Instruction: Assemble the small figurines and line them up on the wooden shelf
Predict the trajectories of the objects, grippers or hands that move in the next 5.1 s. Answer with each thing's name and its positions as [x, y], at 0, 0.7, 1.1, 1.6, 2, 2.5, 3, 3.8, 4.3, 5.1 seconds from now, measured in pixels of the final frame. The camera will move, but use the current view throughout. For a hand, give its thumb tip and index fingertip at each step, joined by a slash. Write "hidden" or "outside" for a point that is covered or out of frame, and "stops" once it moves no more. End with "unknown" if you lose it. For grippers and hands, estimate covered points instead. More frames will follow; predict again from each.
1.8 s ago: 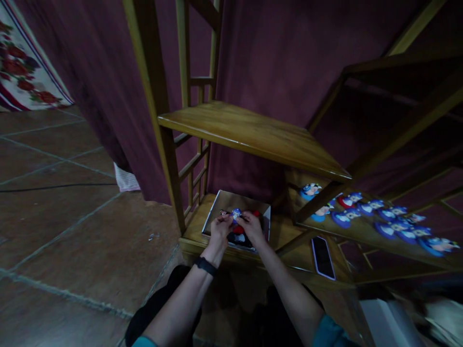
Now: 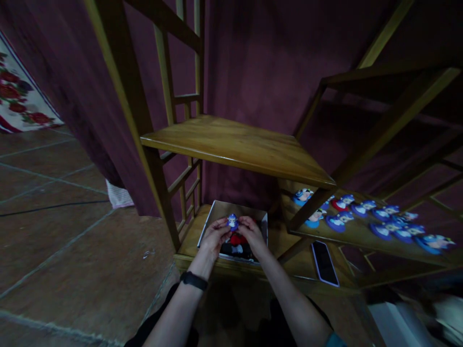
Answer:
small purple and white figurine: [232, 223] [234, 224] [236, 227] [247, 259] [260, 288] [261, 290] [255, 260] [249, 241] [252, 240] [252, 236]
left hand: [231, 228]/[227, 221] [233, 228]/[228, 222] [232, 230]/[231, 228] [243, 264]/[241, 259] [254, 293]/[252, 282] [261, 295]/[256, 290] [251, 261]/[248, 259] [245, 241]/[243, 242] [249, 243]/[244, 239] [251, 241]/[247, 234]
right hand: [238, 226]/[238, 221] [237, 228]/[238, 222] [241, 231]/[240, 227] [256, 261]/[253, 257] [268, 292]/[265, 280] [268, 288]/[264, 280] [259, 263]/[259, 258] [255, 244]/[256, 242] [255, 246]/[255, 243] [251, 243]/[252, 235]

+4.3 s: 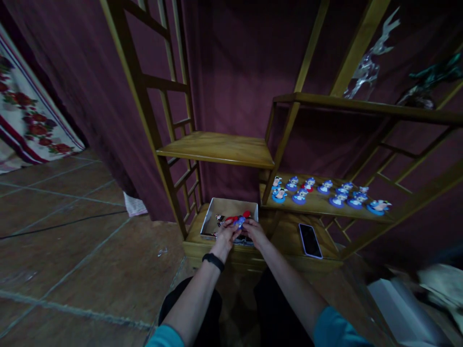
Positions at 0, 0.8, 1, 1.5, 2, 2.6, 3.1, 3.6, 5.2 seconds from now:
small purple and white figurine: [241, 222] [241, 218] [241, 219] [239, 221] [239, 221] [238, 219] [234, 220] [232, 215] [246, 214]
left hand: [239, 224]/[235, 222] [240, 222]/[237, 218] [240, 222]/[238, 218] [236, 220]/[236, 219] [236, 222]/[236, 221] [237, 222]/[236, 220] [234, 222]/[232, 220] [232, 216]/[229, 215] [242, 222]/[243, 210]
right hand: [242, 225]/[243, 223] [240, 224]/[241, 218] [241, 223]/[241, 219] [243, 224]/[242, 223] [243, 222]/[243, 223] [243, 221]/[241, 221] [241, 224]/[236, 220] [239, 226]/[234, 215] [245, 215]/[244, 213]

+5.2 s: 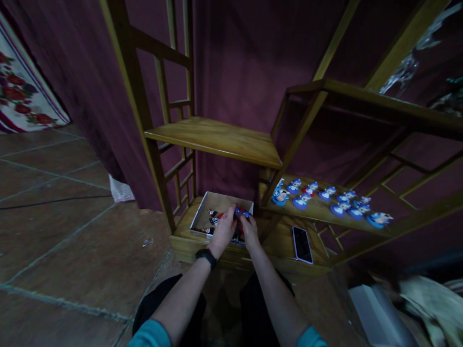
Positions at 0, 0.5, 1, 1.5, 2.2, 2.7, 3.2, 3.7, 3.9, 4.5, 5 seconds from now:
small purple and white figurine: [241, 213] [242, 215] [231, 215] [235, 217] [234, 214] [232, 212] [231, 214] [234, 214] [233, 212] [238, 213] [235, 215]
left hand: [236, 222]/[238, 209] [235, 222]/[240, 212] [231, 220]/[227, 215] [231, 219]/[231, 217] [230, 220]/[230, 217] [228, 217]/[229, 215] [227, 214]/[230, 216] [231, 214]/[232, 216] [234, 217]/[231, 214] [233, 216]/[233, 211] [231, 214]/[230, 211]

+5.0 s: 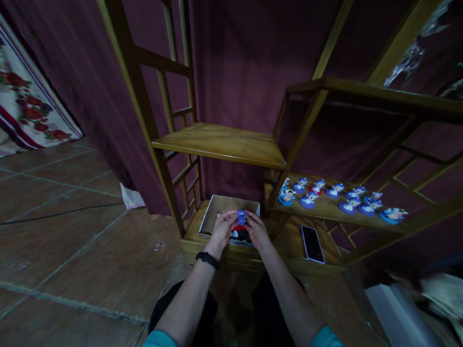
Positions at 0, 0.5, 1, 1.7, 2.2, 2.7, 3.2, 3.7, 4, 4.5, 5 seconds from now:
left hand: [238, 216]/[237, 213] [239, 216]/[238, 212] [240, 219]/[240, 216] [243, 221]/[241, 213] [243, 223]/[248, 213] [242, 225]/[249, 214] [241, 223]/[247, 213] [241, 218]/[242, 215] [238, 219]/[237, 216] stops

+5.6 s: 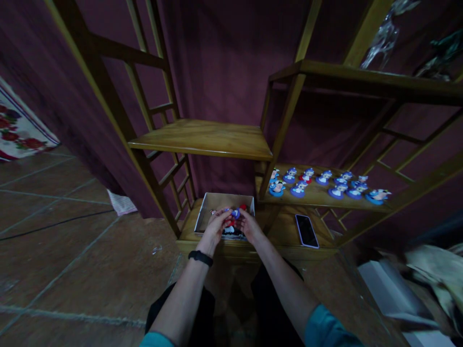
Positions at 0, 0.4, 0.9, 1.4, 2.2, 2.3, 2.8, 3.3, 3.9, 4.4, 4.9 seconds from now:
small purple and white figurine: [236, 214] [234, 213] [231, 213] [233, 214] [233, 214] [233, 213] [234, 214] [234, 213] [244, 234] [270, 257] [296, 251]
left hand: [232, 212]/[231, 209] [230, 210]/[229, 210] [227, 209]/[227, 212] [229, 208]/[230, 213] [229, 207]/[231, 216] [228, 207]/[231, 218] [232, 216]/[231, 216] [233, 218]/[231, 215] [244, 242]/[240, 235] [269, 267]/[264, 257] [295, 263]/[290, 249]
right hand: [240, 210]/[236, 214] [241, 209]/[235, 216] [236, 212]/[233, 214] [239, 210]/[236, 212] [237, 212]/[233, 220] [238, 211]/[233, 220] [239, 212]/[233, 220] [237, 215]/[233, 216] [248, 238]/[244, 236] [278, 262]/[267, 258] [305, 257]/[292, 249]

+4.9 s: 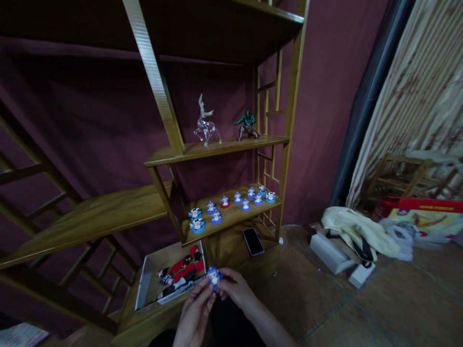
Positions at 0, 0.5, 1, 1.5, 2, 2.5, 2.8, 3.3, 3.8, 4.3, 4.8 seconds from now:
small purple and white figurine: [214, 279] [225, 265] [216, 260] [207, 264] [202, 265] [202, 268] [203, 269] [204, 272] [208, 269] [213, 264] [220, 255]
left hand: [215, 289]/[210, 279] [224, 272]/[220, 265] [215, 267]/[211, 263] [205, 271]/[201, 267] [202, 275]/[198, 271] [203, 276]/[198, 265] [204, 277]/[197, 264] [208, 278]/[205, 268] [208, 278]/[205, 271] [213, 272]/[208, 265] [221, 263]/[214, 255]
right hand: [216, 281]/[214, 278] [227, 267]/[224, 263] [218, 268]/[218, 261] [208, 270]/[209, 263] [208, 271]/[207, 266] [208, 273]/[207, 259] [209, 271]/[207, 260] [208, 274]/[207, 264] [215, 269]/[210, 259] [215, 264]/[209, 255] [221, 258]/[216, 249]

